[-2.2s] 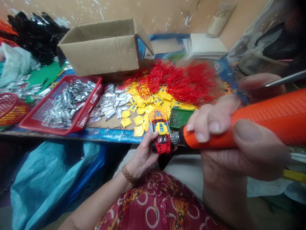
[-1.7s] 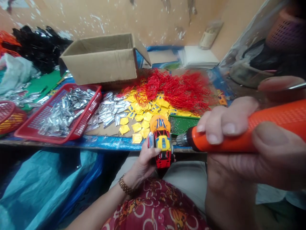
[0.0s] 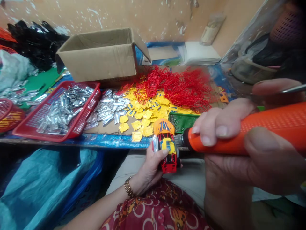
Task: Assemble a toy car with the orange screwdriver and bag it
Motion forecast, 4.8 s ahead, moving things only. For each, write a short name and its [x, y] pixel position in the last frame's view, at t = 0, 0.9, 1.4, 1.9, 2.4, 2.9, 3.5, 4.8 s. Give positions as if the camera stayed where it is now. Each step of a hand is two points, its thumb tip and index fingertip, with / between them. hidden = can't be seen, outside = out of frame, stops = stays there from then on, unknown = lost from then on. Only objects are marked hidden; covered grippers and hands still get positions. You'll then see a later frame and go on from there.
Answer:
red, yellow and orange toy car: [166, 146] [166, 145] [163, 139] [163, 138] [163, 138] [163, 138] [166, 140] hidden
orange electric screwdriver: [258, 131] [261, 138] [259, 132] [256, 138] [257, 138] [255, 143] [256, 141] [256, 151]
left hand: [169, 150]/[166, 140] [172, 149]/[165, 138] [167, 146]/[163, 132] [169, 147]/[161, 133] [170, 146]/[161, 135] [171, 145]/[161, 133] [172, 146]/[165, 130] unknown
right hand: [248, 110]/[258, 110] [225, 128]/[266, 136] unknown

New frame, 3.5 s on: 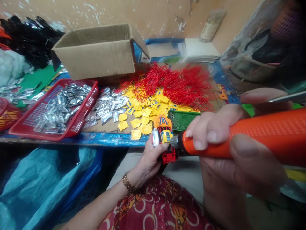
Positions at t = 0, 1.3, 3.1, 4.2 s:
red, yellow and orange toy car: [164, 138] hidden [154, 131] [157, 137]
orange electric screwdriver: [253, 137] [254, 148] [264, 45] [231, 11]
right hand: [236, 115]/[242, 139] [210, 134]/[241, 129] [204, 93]/[207, 90] [164, 142]/[165, 132]

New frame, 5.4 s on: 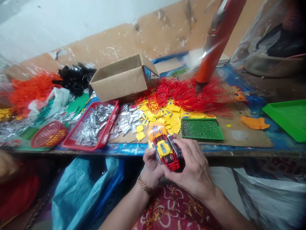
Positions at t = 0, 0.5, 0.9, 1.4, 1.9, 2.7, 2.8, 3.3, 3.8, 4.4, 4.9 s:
red, yellow and orange toy car: [164, 148] [163, 150] [162, 147] [164, 150] [166, 150] [159, 151] [159, 151] [160, 146] [165, 146] [171, 141] [172, 142]
left hand: [157, 146]/[168, 136] [151, 140]/[162, 135] [150, 139]/[170, 143] [159, 147]/[165, 135] [164, 150]/[166, 137] [151, 138]/[164, 135] [150, 139]/[164, 135] [152, 137]/[162, 135] [159, 135]/[163, 136] [166, 137]/[168, 136] [157, 134]/[168, 131]
right hand: [167, 161]/[173, 141] [162, 167]/[168, 149] [163, 164]/[171, 144] [168, 147]/[171, 139] [171, 151]/[174, 146] [175, 160]/[173, 152] [174, 160]/[172, 151] [169, 163]/[173, 145] [168, 161]/[171, 140] [172, 155]/[176, 135] [169, 155]/[177, 136]

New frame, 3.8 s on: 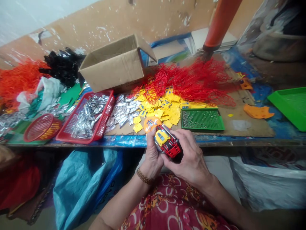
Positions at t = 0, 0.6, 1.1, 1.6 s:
red, yellow and orange toy car: [163, 138] [169, 133] [170, 133] [166, 133]
left hand: [156, 127]/[161, 127] [164, 128]/[166, 127] [154, 126]/[166, 122] [155, 125]/[165, 123]
right hand: [166, 152]/[169, 131] [169, 146]/[174, 126] [166, 147]/[175, 127] [163, 147]/[172, 126]

